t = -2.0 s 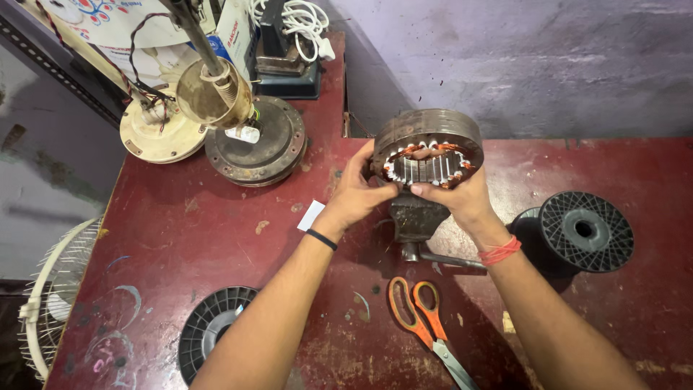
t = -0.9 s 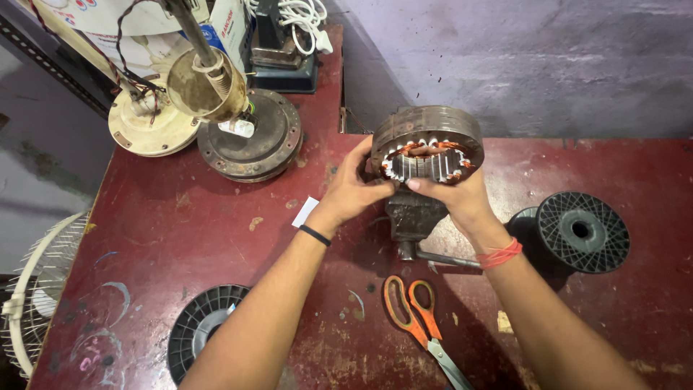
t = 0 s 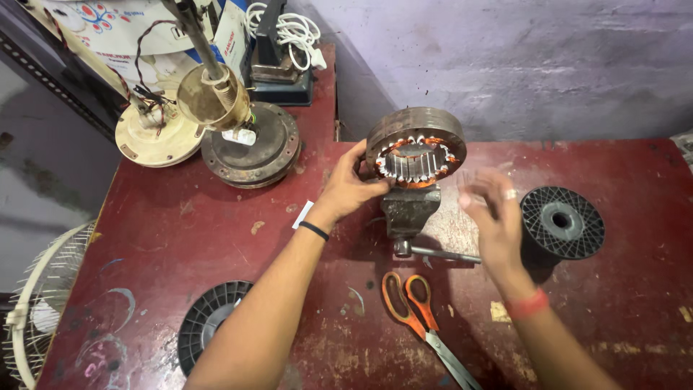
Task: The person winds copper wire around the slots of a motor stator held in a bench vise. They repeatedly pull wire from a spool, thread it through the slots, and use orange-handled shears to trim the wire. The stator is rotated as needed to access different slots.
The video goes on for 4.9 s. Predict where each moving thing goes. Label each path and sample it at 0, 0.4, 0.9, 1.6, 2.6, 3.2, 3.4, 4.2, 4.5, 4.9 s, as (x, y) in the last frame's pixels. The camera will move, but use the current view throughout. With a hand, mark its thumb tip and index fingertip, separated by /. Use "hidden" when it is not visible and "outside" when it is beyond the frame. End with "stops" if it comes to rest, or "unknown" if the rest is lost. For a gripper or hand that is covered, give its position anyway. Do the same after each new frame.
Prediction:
orange-handled shears: (422, 325) (420, 334) (528, 244) (492, 146) (540, 196) (441, 322) (431, 336) stops
left hand: (391, 183)/(391, 146) (394, 190)/(393, 151) (398, 190)/(390, 149) (394, 188)/(386, 149) (391, 186)/(387, 152) (401, 195)/(389, 142) (401, 191)/(390, 145) (396, 190)/(392, 147) (391, 190)/(389, 146) (390, 192)/(387, 143)
right hand: (457, 215)/(469, 186) (451, 389)/(456, 377) (495, 313)/(499, 320) (419, 173)/(426, 178) (449, 187)/(449, 188) (458, 376)/(461, 368) (472, 348)/(469, 338) (409, 191)/(414, 158) (407, 192)/(413, 160) (406, 195)/(412, 164)

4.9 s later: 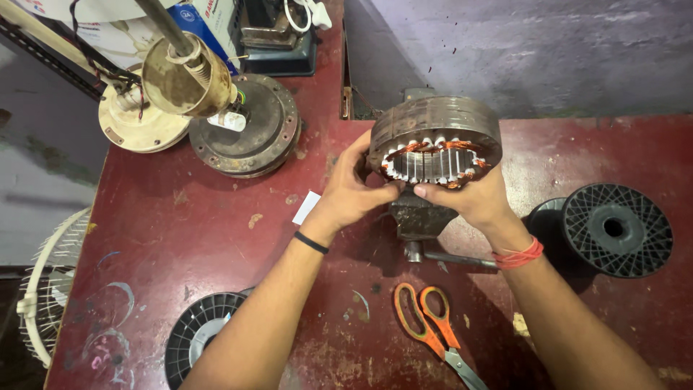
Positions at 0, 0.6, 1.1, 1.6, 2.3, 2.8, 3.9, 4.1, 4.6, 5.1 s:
black spool of copper wire: (206, 339) (206, 339) (206, 339) (206, 339) outside (285, 290) (233, 365) (239, 317) (252, 373) (234, 356)
thin copper wire strand: hidden hidden hidden hidden hidden hidden (513, 289) (483, 266) (476, 267) (416, 212)
left hand: (398, 188)/(396, 127) (399, 188)/(398, 128) (399, 190)/(396, 134) (366, 234)/(352, 153) outside/(286, 348) (248, 330)/(230, 269) (193, 374)/(224, 321) (214, 335)/(200, 283) (299, 344)/(270, 266) (429, 202)/(418, 126)
right hand: (418, 191)/(428, 153) (418, 185)/(427, 146) (419, 194)/(419, 151) (495, 249)/(506, 238) outside/(326, 366) (435, 356)/(427, 353) (533, 288)/(527, 286) (521, 300)/(521, 298) (491, 275)/(491, 266) (416, 225)/(426, 231)

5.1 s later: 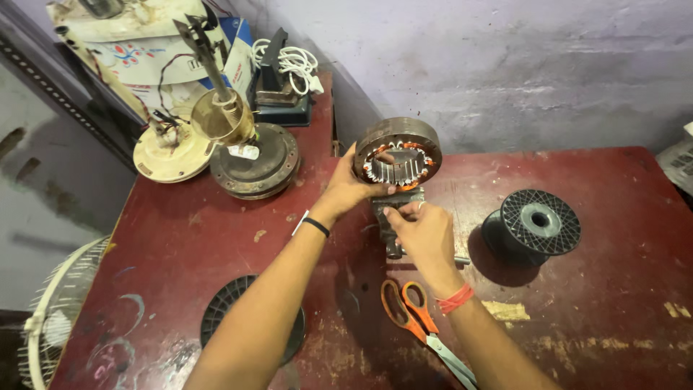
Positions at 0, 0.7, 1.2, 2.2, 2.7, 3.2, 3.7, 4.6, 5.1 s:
thin copper wire strand: (387, 202) (379, 240) (371, 251) (399, 194) (386, 182) (382, 168) (380, 163) (370, 186) (368, 185)
left hand: (395, 192)/(384, 143) (390, 190)/(381, 148) (356, 178)/(351, 152) (383, 205)/(382, 203) (374, 194)/(367, 193) (336, 162)/(360, 144) (344, 154)/(361, 155) (362, 173)/(375, 156) (339, 163)/(371, 148)
right hand: (387, 209)/(396, 217) (375, 287)/(383, 297) (379, 294)/(385, 302) (413, 185)/(416, 192) (394, 173)/(398, 175) (390, 166)/(395, 166) (385, 163)/(393, 164) (373, 192)/(377, 186) (372, 190)/(377, 187)

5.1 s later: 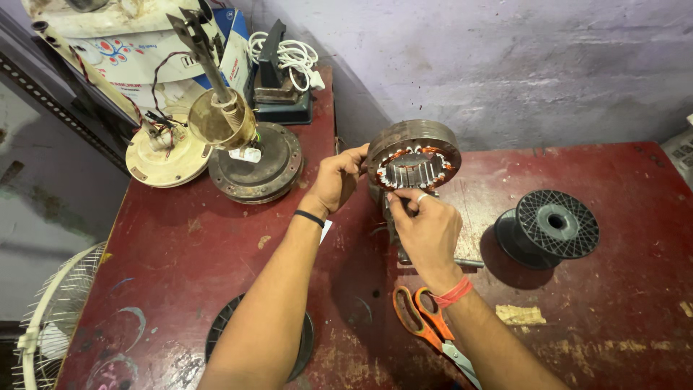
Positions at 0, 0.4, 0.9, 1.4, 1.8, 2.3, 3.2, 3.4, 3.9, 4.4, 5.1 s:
thin copper wire strand: (387, 190) (391, 192) (394, 196) (393, 192) (390, 193) (390, 194) (402, 202) (403, 204) (400, 215) (415, 220) (414, 222)
left hand: (354, 166)/(387, 150) (390, 197)/(395, 157) (390, 194)/(393, 150) (388, 196)/(394, 163) (382, 197)/(391, 163) (353, 185)/(384, 152) (401, 193)/(396, 158) (401, 194)/(399, 161) (400, 195)/(398, 161) (395, 203)/(397, 153) (394, 200)/(397, 158)
right hand: (392, 196)/(397, 192) (391, 193)/(398, 193) (398, 202)/(400, 199) (398, 195)/(398, 190) (394, 198)/(395, 191) (394, 198)/(394, 192) (405, 214)/(404, 209) (406, 218)/(405, 213) (401, 237)/(397, 229) (411, 252)/(407, 243) (411, 259)/(408, 247)

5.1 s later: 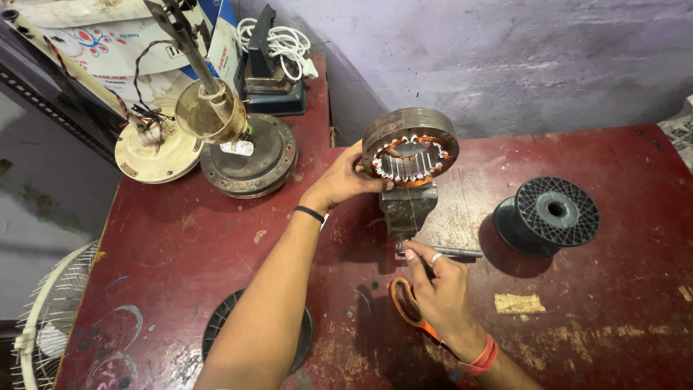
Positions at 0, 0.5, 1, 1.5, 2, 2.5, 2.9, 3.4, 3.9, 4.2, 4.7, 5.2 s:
thin copper wire strand: (412, 212) (407, 204) (405, 198) hidden hidden hidden (414, 205) (408, 209) stops
left hand: (391, 190)/(393, 146) (390, 189)/(392, 142) (391, 188)/(391, 146) (386, 188)/(388, 136) (389, 188)/(390, 141) (384, 188)/(388, 140) (385, 188)/(390, 146) (387, 184)/(390, 139) (383, 189)/(387, 139) (384, 186)/(379, 135) (386, 186)/(385, 142) (387, 190)/(391, 143)
right hand: (409, 250)/(405, 238) (457, 171)/(507, 116) (401, 182)/(406, 153) (404, 187)/(407, 151) (405, 188)/(408, 152) (400, 183)/(405, 151) (403, 186)/(404, 155) stops

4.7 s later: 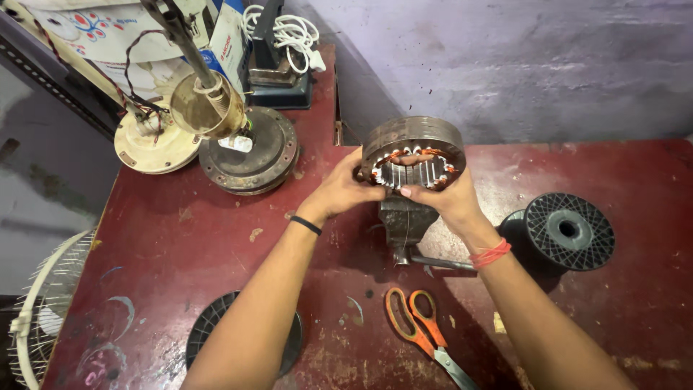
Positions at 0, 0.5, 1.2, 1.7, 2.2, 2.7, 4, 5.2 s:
thin copper wire strand: (407, 222) (406, 223) (418, 225) (414, 246) (395, 279) (381, 294) (411, 242) (391, 202)
left hand: (384, 195)/(388, 148) (385, 199)/(392, 150) (336, 267)/(323, 181) (381, 290)/(388, 254) (374, 282)/(370, 281) (341, 317)/(337, 303) (399, 218)/(400, 206) (384, 199)/(378, 200)
right hand: (404, 193)/(407, 163) (403, 198)/(408, 162) (502, 233)/(509, 220) (404, 271)/(403, 266) (408, 266)/(407, 268) (410, 265)/(411, 268) (433, 260)/(425, 260) (405, 201)/(409, 193)

